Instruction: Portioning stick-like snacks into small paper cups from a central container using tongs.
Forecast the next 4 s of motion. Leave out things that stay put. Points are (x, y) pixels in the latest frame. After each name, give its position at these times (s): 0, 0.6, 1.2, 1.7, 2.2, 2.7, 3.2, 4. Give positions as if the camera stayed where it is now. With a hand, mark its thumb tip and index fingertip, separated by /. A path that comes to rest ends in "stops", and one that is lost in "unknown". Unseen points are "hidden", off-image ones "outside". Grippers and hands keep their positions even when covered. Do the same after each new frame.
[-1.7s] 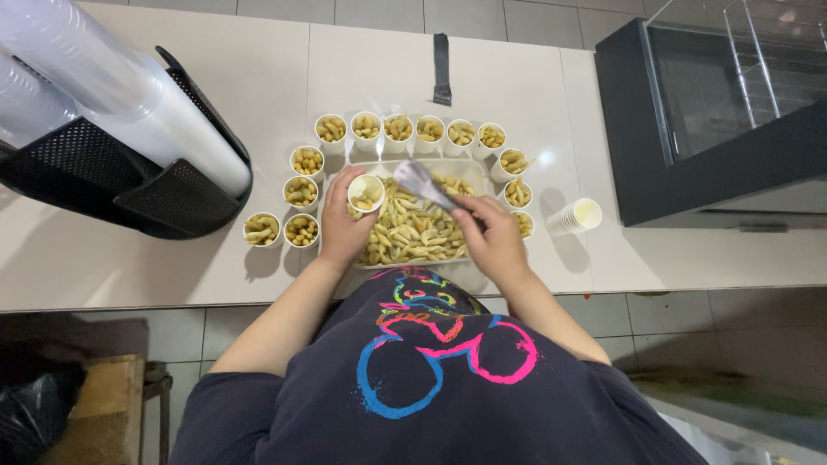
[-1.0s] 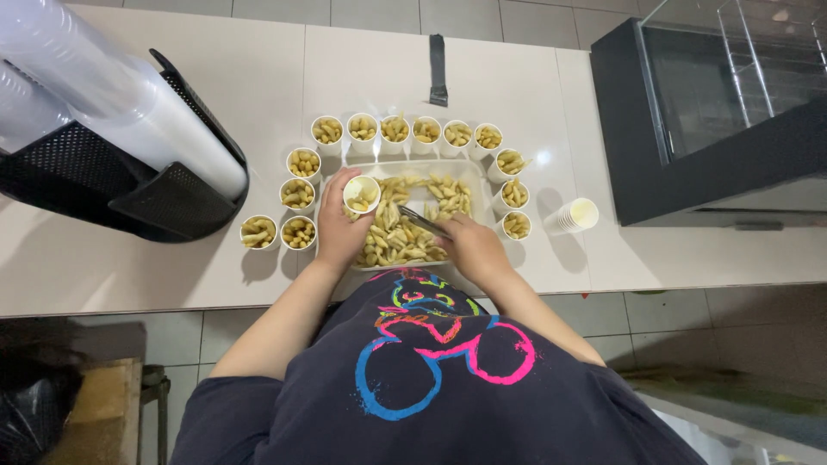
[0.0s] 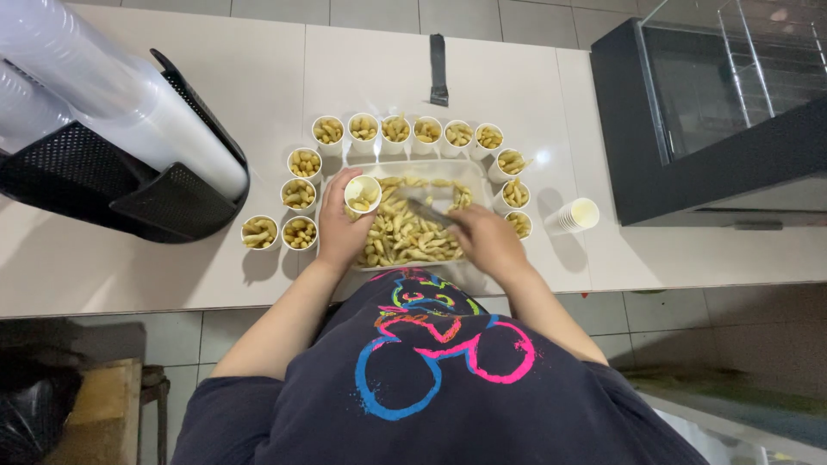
metal serving tongs: (437, 216) (442, 201) (460, 243) (408, 239) (453, 200) (455, 196) (468, 191) (435, 222)
right hand: (451, 230)/(450, 215) (462, 212)/(464, 211) (473, 245)/(481, 248) (410, 239)/(408, 233) (470, 206)/(466, 202) (473, 209)/(471, 201) (483, 205)/(485, 199) (455, 235)/(450, 223)

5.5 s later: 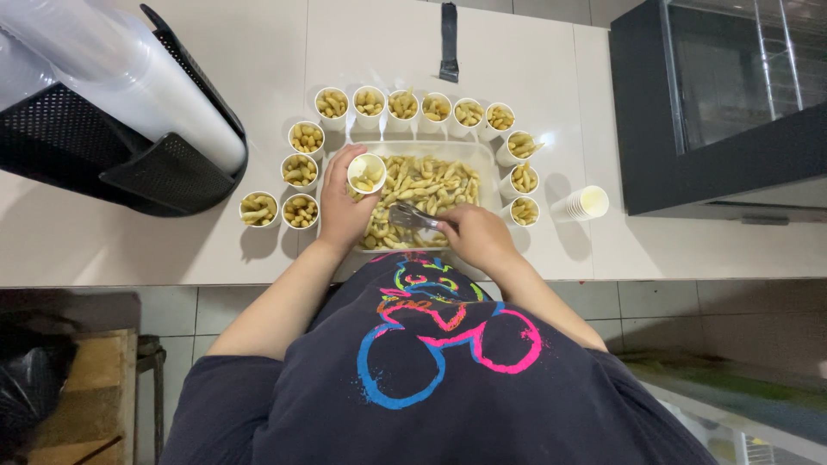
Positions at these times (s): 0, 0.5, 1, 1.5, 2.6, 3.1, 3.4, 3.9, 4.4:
small white paper cup: (366, 174) (375, 179) (381, 179) (382, 179) (386, 181) (385, 178) (380, 177) stops
metal serving tongs: (420, 220) (441, 193) (428, 184) (424, 187) (429, 189) (450, 188) (445, 215) (425, 234) (412, 238)
left hand: (377, 188)/(362, 151) (384, 193)/(373, 156) (394, 196)/(381, 156) (398, 195)/(384, 155) (395, 196)/(386, 159) (392, 195)/(384, 157) (390, 192)/(379, 156) stops
right hand: (439, 226)/(439, 220) (465, 209)/(464, 198) (452, 208)/(451, 189) (443, 210)/(445, 191) (450, 214)/(451, 192) (472, 211)/(470, 195) (469, 223)/(465, 218) (442, 238)/(445, 238) (427, 237)/(420, 234)

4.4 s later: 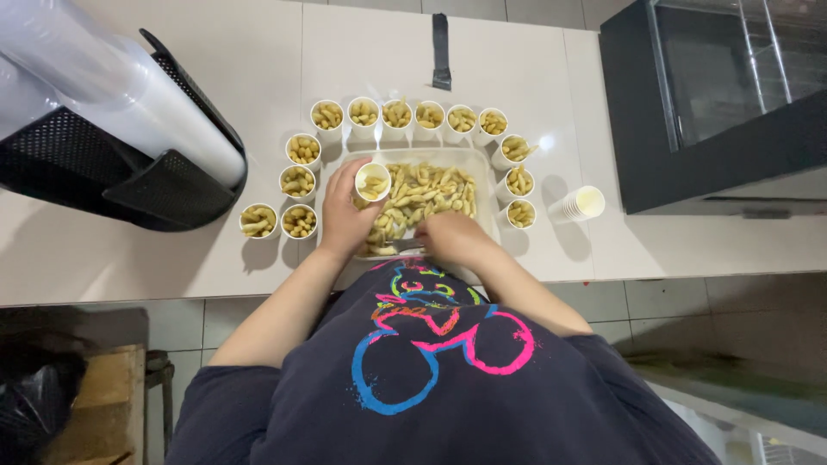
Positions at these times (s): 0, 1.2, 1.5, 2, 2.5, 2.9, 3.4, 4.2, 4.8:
small white paper cup: (372, 182) (373, 179) (374, 178) (374, 180) (368, 172) (363, 161) stops
metal serving tongs: (410, 244) (469, 191) (450, 204) (464, 177) (437, 213) (448, 193) (422, 210) (428, 206) (430, 196)
left hand: (384, 197)/(369, 163) (385, 194)/(369, 157) (386, 194)/(369, 156) (391, 196)/(372, 159) (387, 189)/(365, 150) (382, 176)/(357, 140) stops
right hand: (424, 243)/(418, 240) (485, 205)/(481, 200) (465, 221)/(463, 215) (482, 194)/(481, 191) (466, 220)/(457, 216) (467, 213)/(466, 199) (445, 227)/(438, 208) (459, 223)/(447, 205) (465, 217)/(449, 197)

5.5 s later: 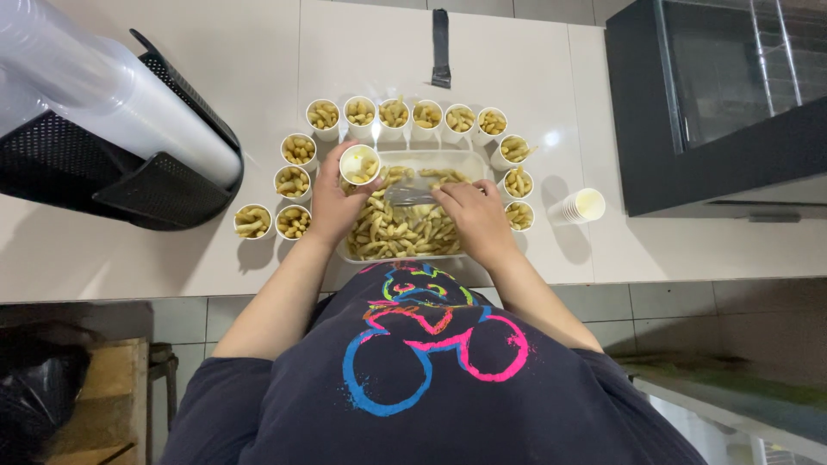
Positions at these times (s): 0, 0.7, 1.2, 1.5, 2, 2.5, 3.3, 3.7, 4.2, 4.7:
small white paper cup: (359, 165) (358, 165) (358, 167) (366, 173) (372, 175) (374, 175) (368, 178) (367, 178) (369, 179) (362, 175)
metal serving tongs: (417, 196) (414, 195) (431, 184) (439, 172) (427, 177) (430, 181) (410, 188) (398, 188) (396, 191) (457, 169)
left hand: (381, 181)/(355, 144) (379, 182)/(355, 143) (378, 184)/(353, 145) (382, 189)/(364, 151) (385, 191)/(370, 152) (385, 192)/(372, 154) (386, 194)/(370, 155) stops
right hand: (454, 211)/(436, 192) (444, 205)/(431, 188) (465, 200)/(451, 181) (463, 193)/(457, 173) (459, 197)/(450, 175) (465, 203)/(455, 180) (444, 206)/(431, 183) (442, 210)/(424, 183) (444, 214)/(423, 187) (484, 196)/(481, 174)

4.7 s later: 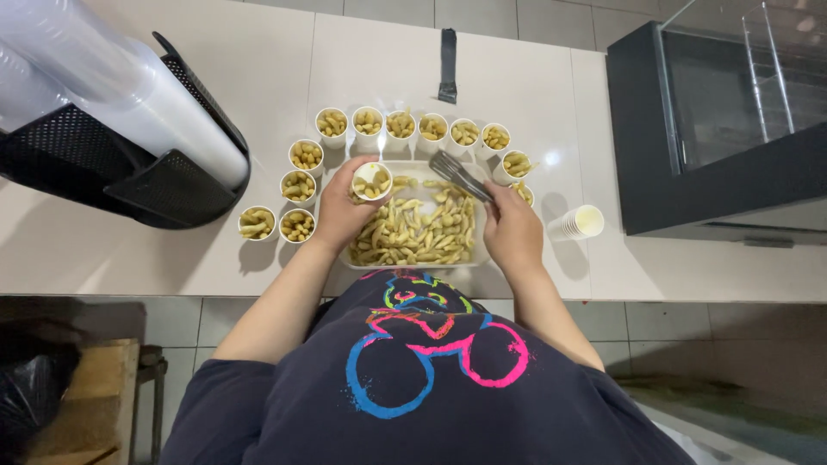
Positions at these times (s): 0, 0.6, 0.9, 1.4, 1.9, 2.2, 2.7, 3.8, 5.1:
metal serving tongs: (464, 180) (442, 224) (451, 193) (431, 198) (440, 196) (437, 213) (424, 227) (439, 183) (421, 177)
right hand: (489, 206)/(486, 185) (474, 231)/(457, 221) (475, 210)/(471, 197) (453, 213)/(449, 214) (463, 212)/(461, 205) (461, 224)/(459, 217) (451, 233)/(450, 227) (478, 203)/(472, 186) (465, 198)/(446, 175)

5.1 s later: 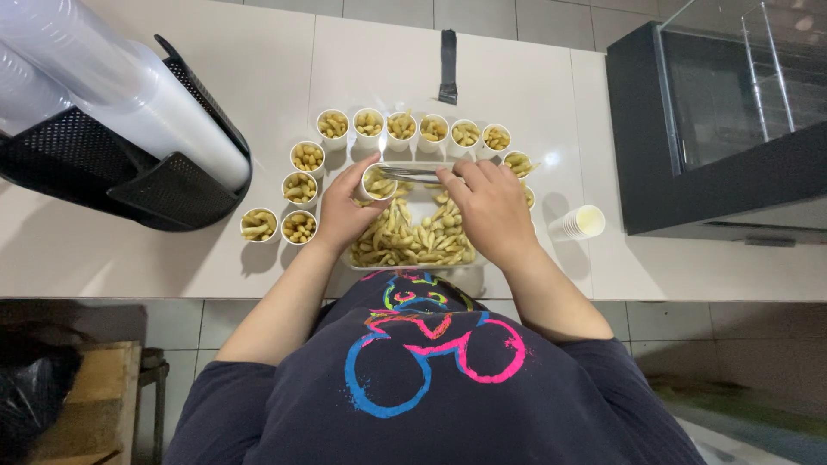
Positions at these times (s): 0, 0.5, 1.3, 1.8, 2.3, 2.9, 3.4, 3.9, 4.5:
small white paper cup: (379, 182) (377, 182) (373, 182) (371, 181) (370, 180) (364, 182) (364, 183) (368, 182) (362, 178)
metal serving tongs: (417, 174) (431, 171) (434, 179) (430, 183) (433, 180) (435, 181) (442, 178) (445, 200) (411, 223)
left hand: (388, 203)/(378, 155) (390, 200)/(378, 158) (389, 196)/(374, 161) (391, 197)/(374, 160) (389, 196)/(371, 160) (387, 194)/(363, 161) (386, 195)/(365, 161) (386, 196)/(372, 160) (382, 191)/(366, 156)
right hand: (462, 195)/(442, 172) (467, 191)/(460, 173) (472, 201)/(467, 186) (465, 204)/(463, 190) (470, 204)/(467, 190) (471, 205)/(469, 191) (476, 203)/(472, 187) (471, 213)/(470, 208) (438, 231)/(434, 221)

